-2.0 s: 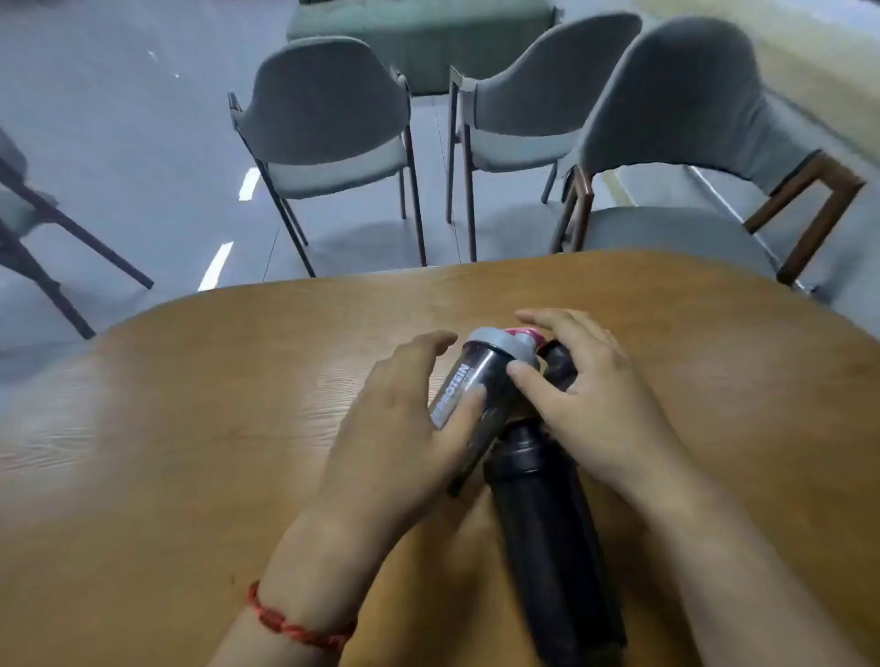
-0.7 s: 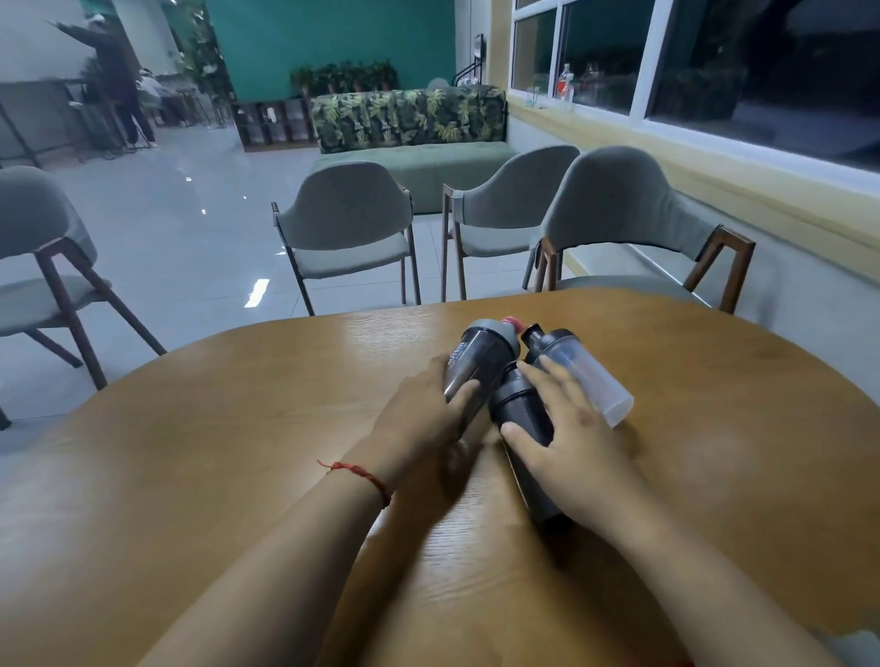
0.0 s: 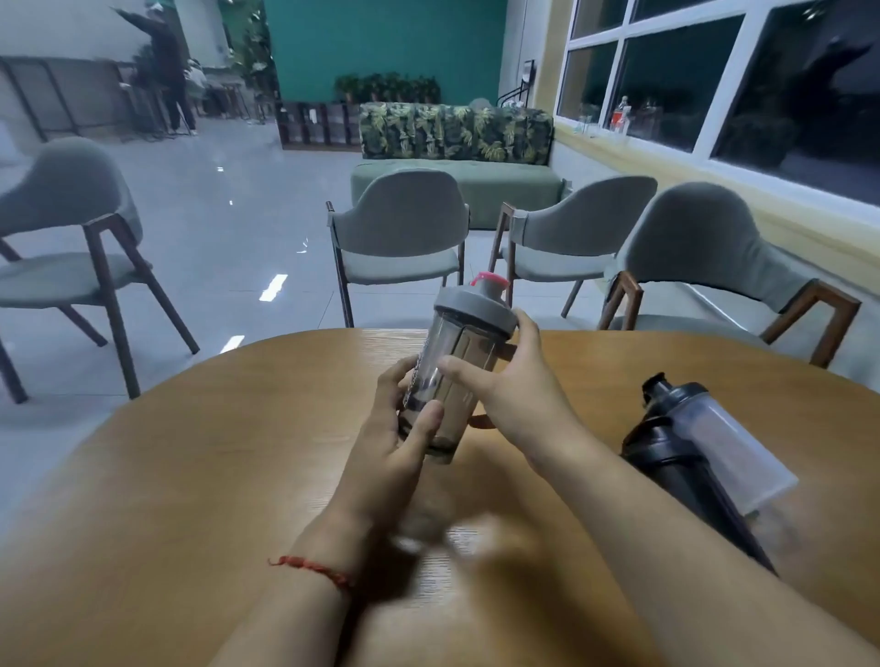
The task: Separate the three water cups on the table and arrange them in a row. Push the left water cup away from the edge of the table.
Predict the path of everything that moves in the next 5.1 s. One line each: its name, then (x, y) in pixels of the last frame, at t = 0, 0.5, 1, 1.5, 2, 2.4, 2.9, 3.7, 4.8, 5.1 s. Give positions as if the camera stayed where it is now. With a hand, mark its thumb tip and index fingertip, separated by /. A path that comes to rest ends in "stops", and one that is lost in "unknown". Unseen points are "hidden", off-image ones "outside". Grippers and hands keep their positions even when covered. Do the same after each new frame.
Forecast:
smoky shaker bottle with gray lid and pink cap: (457, 366) (425, 369) (426, 369) (426, 369) (426, 369) (426, 369) (426, 369) (426, 369) (425, 369) (358, 364)
black shaker bottle: (694, 492) (694, 492) (694, 492) (688, 523) (528, 394) (500, 374) stops
frosted shaker bottle with black lid: (722, 444) (722, 444) (722, 444) (722, 444) (722, 444) (722, 444) (699, 425) (580, 376) (566, 386) (566, 386)
left hand: (431, 404)/(413, 359) (425, 412)/(394, 376) (466, 433)/(462, 408) (539, 486)/(548, 477) (424, 405)/(418, 392) (431, 411)/(380, 371) (427, 418)/(395, 383) (424, 422)/(395, 386) (442, 419)/(402, 380) (384, 413)/(345, 381)
right hand: (439, 363)/(506, 301) (407, 405)/(460, 315) (586, 426)/(588, 379) (648, 501)/(694, 435) (503, 389)/(564, 337) (466, 391)/(535, 331) (665, 435)/(699, 379) (556, 390)/(603, 357) (470, 385)/(475, 363) (420, 417)/(421, 399)

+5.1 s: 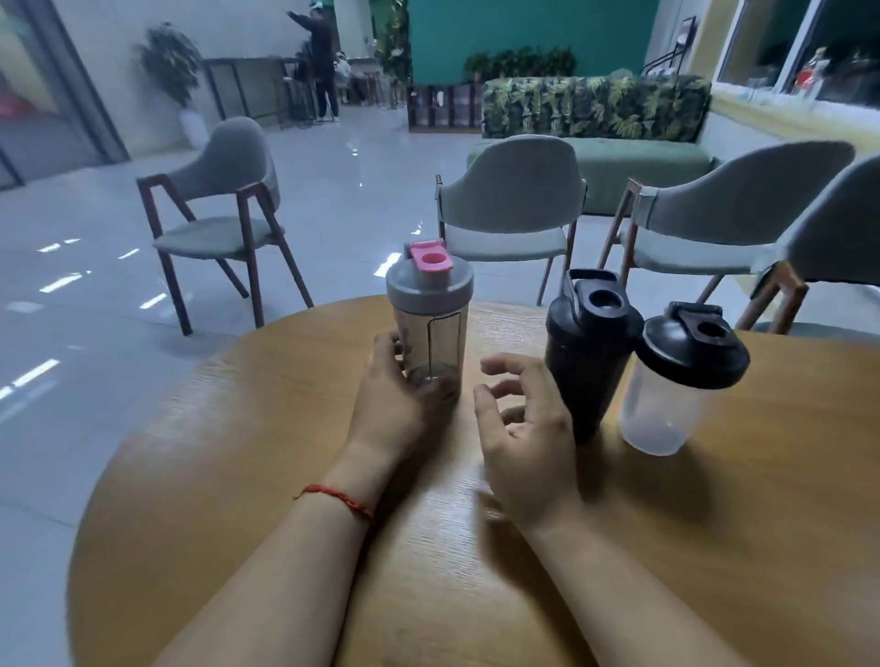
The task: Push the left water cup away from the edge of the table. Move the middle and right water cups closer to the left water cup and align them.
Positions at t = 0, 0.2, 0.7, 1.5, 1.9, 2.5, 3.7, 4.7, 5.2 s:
smoky shaker bottle with gray lid and pink cap: (430, 323) (385, 304) (339, 272) (333, 256) stops
black shaker bottle: (588, 355) (588, 355) (588, 355) (588, 355) (588, 355) (552, 350) (391, 264) stops
left hand: (452, 379)/(417, 340) (413, 362)/(375, 327) (363, 316)/(332, 288) (352, 339)/(288, 298) (370, 368)/(363, 363) (365, 366)/(362, 361) (341, 356)/(335, 342) (360, 363)/(363, 358) (392, 379)/(395, 372)
right hand: (485, 386)/(488, 367) (458, 407)/(454, 370) (385, 383)/(398, 369) (386, 380)/(398, 362) (412, 357)/(417, 323) (520, 357)/(537, 261) (378, 267)/(387, 207) (528, 272)/(541, 190) (627, 382)/(657, 295)

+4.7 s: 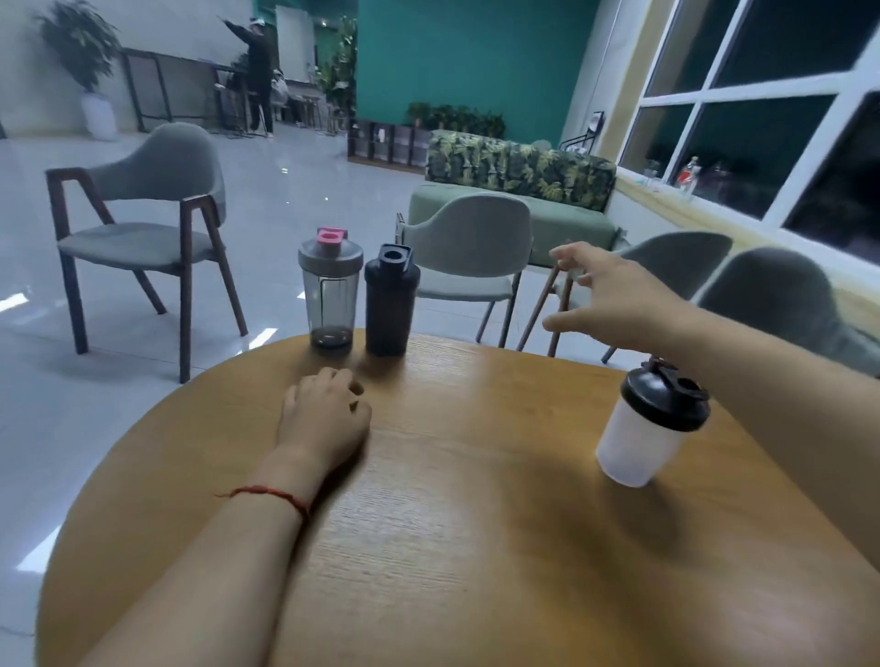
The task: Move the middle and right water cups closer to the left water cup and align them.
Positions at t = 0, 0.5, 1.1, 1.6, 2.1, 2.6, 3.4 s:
frosted shaker bottle with black lid: (650, 424) (651, 427) (473, 307) (442, 314) stops
left hand: (362, 400)/(361, 395) (397, 417)/(397, 410) (359, 403)/(351, 382) (363, 400)/(352, 377) (367, 401)/(354, 378) (367, 402)/(354, 377) (368, 400)/(362, 380)
right hand: (543, 326)/(551, 256) (627, 425)/(641, 352) (458, 298)/(481, 258) (424, 307)/(448, 272) (418, 306)/(443, 270) (423, 310)/(448, 270) (427, 308)/(469, 240)

